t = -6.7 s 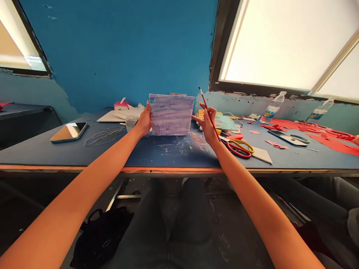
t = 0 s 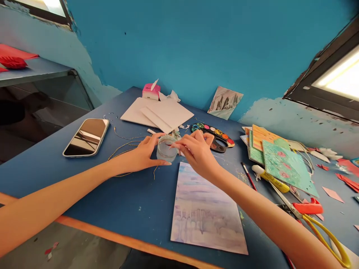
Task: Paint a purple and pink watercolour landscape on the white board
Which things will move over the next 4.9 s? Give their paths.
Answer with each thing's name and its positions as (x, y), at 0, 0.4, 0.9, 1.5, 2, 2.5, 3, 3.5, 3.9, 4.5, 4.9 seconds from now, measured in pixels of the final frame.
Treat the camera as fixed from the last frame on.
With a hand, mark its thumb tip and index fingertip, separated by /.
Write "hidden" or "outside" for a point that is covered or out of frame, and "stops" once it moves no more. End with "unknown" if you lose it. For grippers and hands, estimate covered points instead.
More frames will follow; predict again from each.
thin red fine-tipped paintbrush: (173, 146) (186, 144) (194, 150) (192, 144) (206, 137) (230, 125) (192, 141) (219, 131) (232, 126) stops
left hand: (170, 165)/(166, 137) (173, 164)/(167, 143) (172, 164)/(167, 142) (172, 165)/(168, 142) (170, 164)/(167, 143) (170, 162)/(169, 143) (173, 166)/(170, 145) (171, 165)/(167, 144) stops
right hand: (176, 145)/(171, 147) (198, 141)/(190, 149) (196, 145)/(194, 154) (193, 136)/(192, 147) (207, 129)/(209, 136) (234, 116)/(230, 125) (190, 135)/(190, 145) unknown

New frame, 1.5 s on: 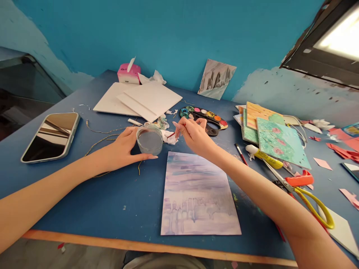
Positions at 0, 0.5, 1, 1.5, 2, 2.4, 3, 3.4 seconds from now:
thin red fine-tipped paintbrush: (178, 131) (192, 121) (221, 103) (174, 127) (209, 112) (224, 105) stops
right hand: (177, 121)/(178, 134) (192, 110)/(196, 119) (224, 92)/(221, 104) (169, 120)/(173, 132) unknown

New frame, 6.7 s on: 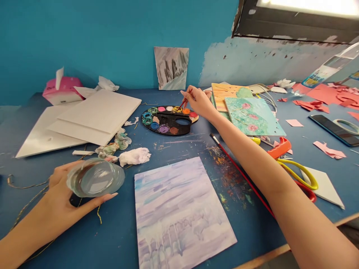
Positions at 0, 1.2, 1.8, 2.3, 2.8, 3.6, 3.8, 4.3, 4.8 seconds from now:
thin red fine-tipped paintbrush: (185, 100) (184, 101) (186, 99) (181, 123) (165, 197) (156, 218) (156, 219) (159, 216) (155, 218)
left hand: (108, 186)/(108, 164) (112, 192)/(106, 163) (111, 191)/(107, 163) (112, 192)/(105, 163) (76, 231)/(82, 208) (109, 241)/(127, 231) (110, 241)/(128, 231) (108, 241)/(127, 228) (109, 240)/(128, 228)

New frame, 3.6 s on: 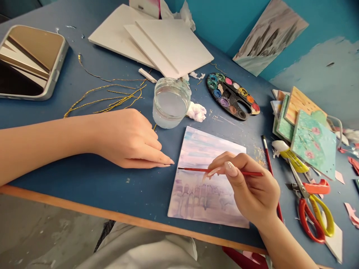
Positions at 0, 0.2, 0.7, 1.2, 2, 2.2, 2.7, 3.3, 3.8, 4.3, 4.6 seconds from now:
thin red fine-tipped paintbrush: (220, 171) (220, 172) (220, 171) (226, 171) (220, 176) (222, 176) (226, 177) (231, 178) (233, 184) (239, 189) (241, 194)
right hand: (220, 167)/(216, 178) (221, 168)/(217, 178) (217, 168)/(220, 178) (226, 169)/(218, 176) (217, 173)/(218, 184) (219, 173)/(218, 184) (224, 174)/(222, 186) (229, 173)/(225, 187) (227, 178)/(228, 194) (231, 184)/(229, 199) (230, 189)/(232, 204)

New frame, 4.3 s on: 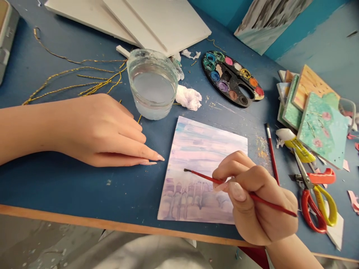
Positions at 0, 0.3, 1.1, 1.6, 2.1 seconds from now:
thin red fine-tipped paintbrush: (238, 191) (241, 197) (252, 199) (257, 201) outside
right hand: (229, 185)/(226, 202) (227, 190)/(229, 208) (237, 189)/(239, 210) (237, 187)/(243, 211) (318, 104)/(295, 114)

